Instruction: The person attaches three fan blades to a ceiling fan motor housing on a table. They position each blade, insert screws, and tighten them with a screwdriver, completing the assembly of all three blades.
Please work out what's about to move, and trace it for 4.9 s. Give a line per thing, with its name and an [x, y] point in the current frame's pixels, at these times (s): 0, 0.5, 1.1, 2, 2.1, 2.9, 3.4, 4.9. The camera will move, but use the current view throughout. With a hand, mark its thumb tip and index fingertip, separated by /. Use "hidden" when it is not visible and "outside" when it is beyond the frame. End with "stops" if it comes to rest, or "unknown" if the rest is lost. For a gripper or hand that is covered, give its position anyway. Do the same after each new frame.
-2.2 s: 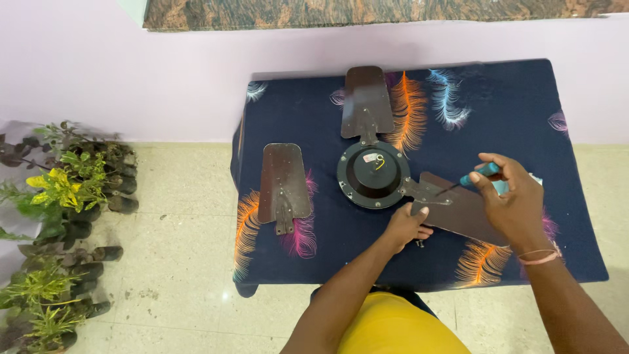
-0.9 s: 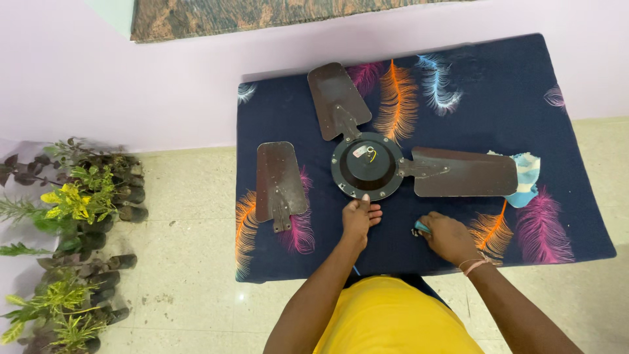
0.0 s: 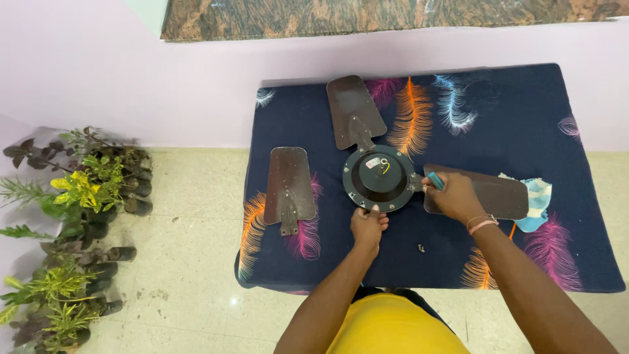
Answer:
teal-handled screwdriver: [436, 181] [421, 181] [417, 185] [421, 180] [419, 180] [448, 165] [451, 172] [422, 179]
left hand: [376, 206]/[378, 207] [377, 207]/[375, 208] [378, 206]/[378, 206] [439, 206]/[430, 199] [436, 206]/[422, 200] [399, 194]/[410, 200] [400, 195]/[412, 201] [420, 199]/[418, 198]
right hand: [424, 187]/[425, 184] [416, 185]/[421, 186] [420, 189]/[418, 187] [420, 185]/[421, 183] [419, 183]/[418, 181] [444, 168]/[444, 162] [446, 175]/[450, 170] [422, 183]/[413, 176]

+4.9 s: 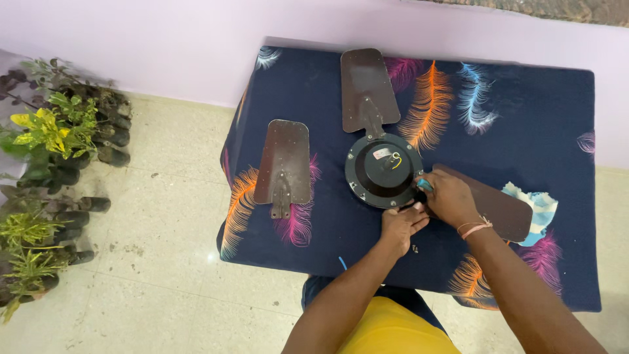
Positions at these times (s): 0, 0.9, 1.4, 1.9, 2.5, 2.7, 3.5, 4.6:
brown fan blade: [481, 205] [477, 203] [476, 203] [479, 204] [487, 232] stops
teal-handled screwdriver: [426, 185] [425, 186] [423, 186] [424, 188] [457, 168] [454, 165] [442, 179] [436, 186]
left hand: [418, 204]/[415, 202] [422, 212]/[413, 201] [422, 212]/[413, 201] [423, 213]/[413, 202] [404, 201]/[404, 203] [388, 199]/[385, 198] stops
right hand: [425, 189]/[416, 180] [415, 189]/[417, 179] [415, 189]/[418, 182] [414, 191]/[421, 183] [452, 168]/[453, 156] [448, 169]/[463, 149] [435, 182]/[451, 166] [437, 182]/[450, 182]

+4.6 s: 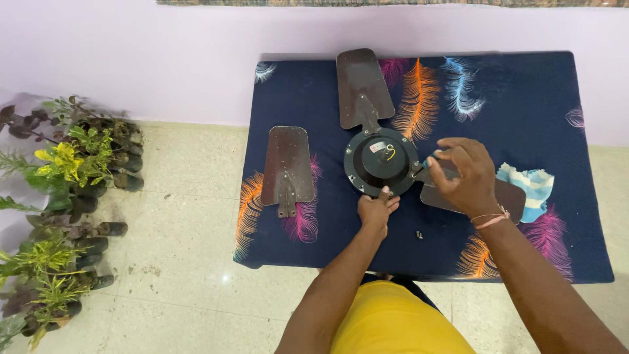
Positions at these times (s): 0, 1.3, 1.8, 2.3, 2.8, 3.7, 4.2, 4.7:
right hand: [430, 159]/[441, 157] [430, 159]/[437, 154] [426, 162]/[432, 152] [430, 160]/[437, 157] [426, 164]/[433, 155] [423, 162]/[430, 151] [425, 161]/[427, 144] [424, 160]/[428, 144]

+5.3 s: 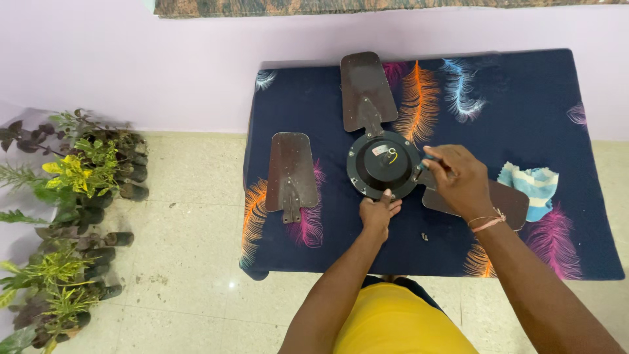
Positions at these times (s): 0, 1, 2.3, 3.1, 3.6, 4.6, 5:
brown fan blade: [368, 90] [365, 92] [347, 102] [345, 104] [346, 101] [322, 119] [320, 119]
brown fan blade: [476, 197] [490, 185] [494, 163] [492, 161] [488, 158] [473, 138] [472, 138]
teal-handled screwdriver: [428, 162] [433, 156] [434, 148] [447, 143] [455, 214] [431, 233] [431, 227]
left hand: [388, 190]/[387, 193] [391, 192]/[391, 197] [382, 194]/[374, 192] [384, 194]/[377, 192] [362, 181]/[358, 181] [367, 190]/[366, 191] [298, 182]/[262, 171]
right hand: [426, 159]/[428, 149] [424, 160]/[434, 142] [425, 152]/[427, 132] [436, 144]/[445, 131] [445, 214]/[444, 206] [421, 235]/[424, 229] [415, 225]/[421, 218]

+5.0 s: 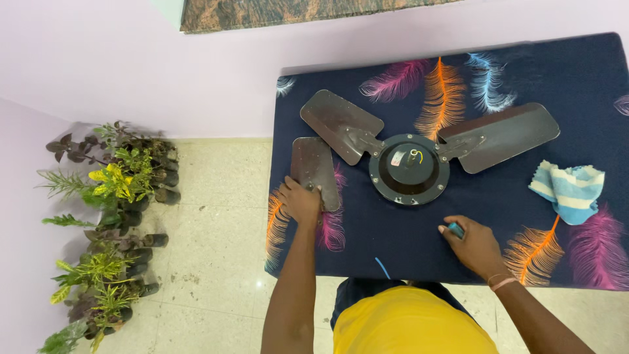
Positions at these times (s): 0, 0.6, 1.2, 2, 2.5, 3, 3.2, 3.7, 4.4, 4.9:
black round fan motor housing: [409, 169] [409, 170] [412, 169] [421, 164] [414, 170] [419, 163] [417, 161] [418, 168] [417, 164] [416, 162]
brown fan blade: [340, 125] [341, 126] [335, 139] [332, 171] [329, 176] [342, 201] [346, 207] [353, 222] [352, 201] [352, 201]
brown fan blade: [499, 137] [498, 138] [490, 120] [460, 91] [452, 95] [436, 84] [427, 84] [422, 93] [430, 74] [430, 74]
brown fan blade: [313, 176] [314, 188] [312, 207] [461, 238] [523, 243] [501, 228] [515, 219] [519, 210] [514, 215] [518, 203]
teal-handled screwdriver: [457, 231] [445, 226] [453, 209] [531, 266] [571, 316] [545, 292] [553, 292] [513, 276] [452, 249] [469, 250]
left hand: [320, 187]/[285, 177] [320, 202]/[279, 203] [308, 221]/[302, 207] [442, 216]/[438, 200] [395, 193]/[400, 201] [443, 204]/[449, 207] [453, 201]/[460, 201] [458, 194]/[464, 195] stops
right hand: [440, 229]/[446, 222] [427, 199]/[428, 201] [433, 188]/[435, 183] [498, 250]/[495, 244] [563, 282]/[571, 292] [535, 260]/[540, 268] [582, 264]/[551, 259] [488, 272]/[481, 262] [460, 249]/[456, 241] [472, 258]/[463, 232]

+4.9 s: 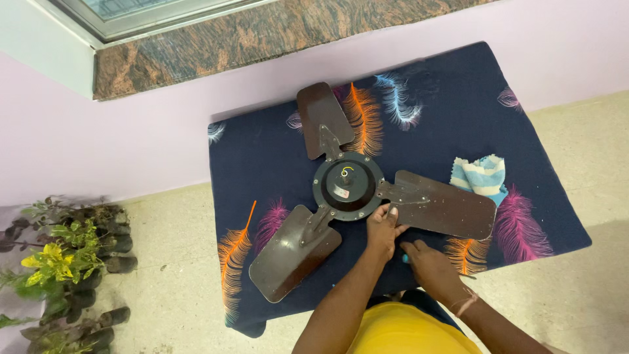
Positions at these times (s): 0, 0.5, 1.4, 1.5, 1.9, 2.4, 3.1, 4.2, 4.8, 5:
teal-handled screwdriver: [411, 260] [422, 179] [401, 169] [400, 174] [398, 178] [396, 184] stops
right hand: [415, 266]/[402, 244] [413, 185]/[407, 178] [393, 174]/[390, 170] [392, 180]/[389, 175] [396, 184]/[387, 180] [395, 190]/[387, 184] [398, 190]/[387, 181] [388, 190]/[386, 180] stops

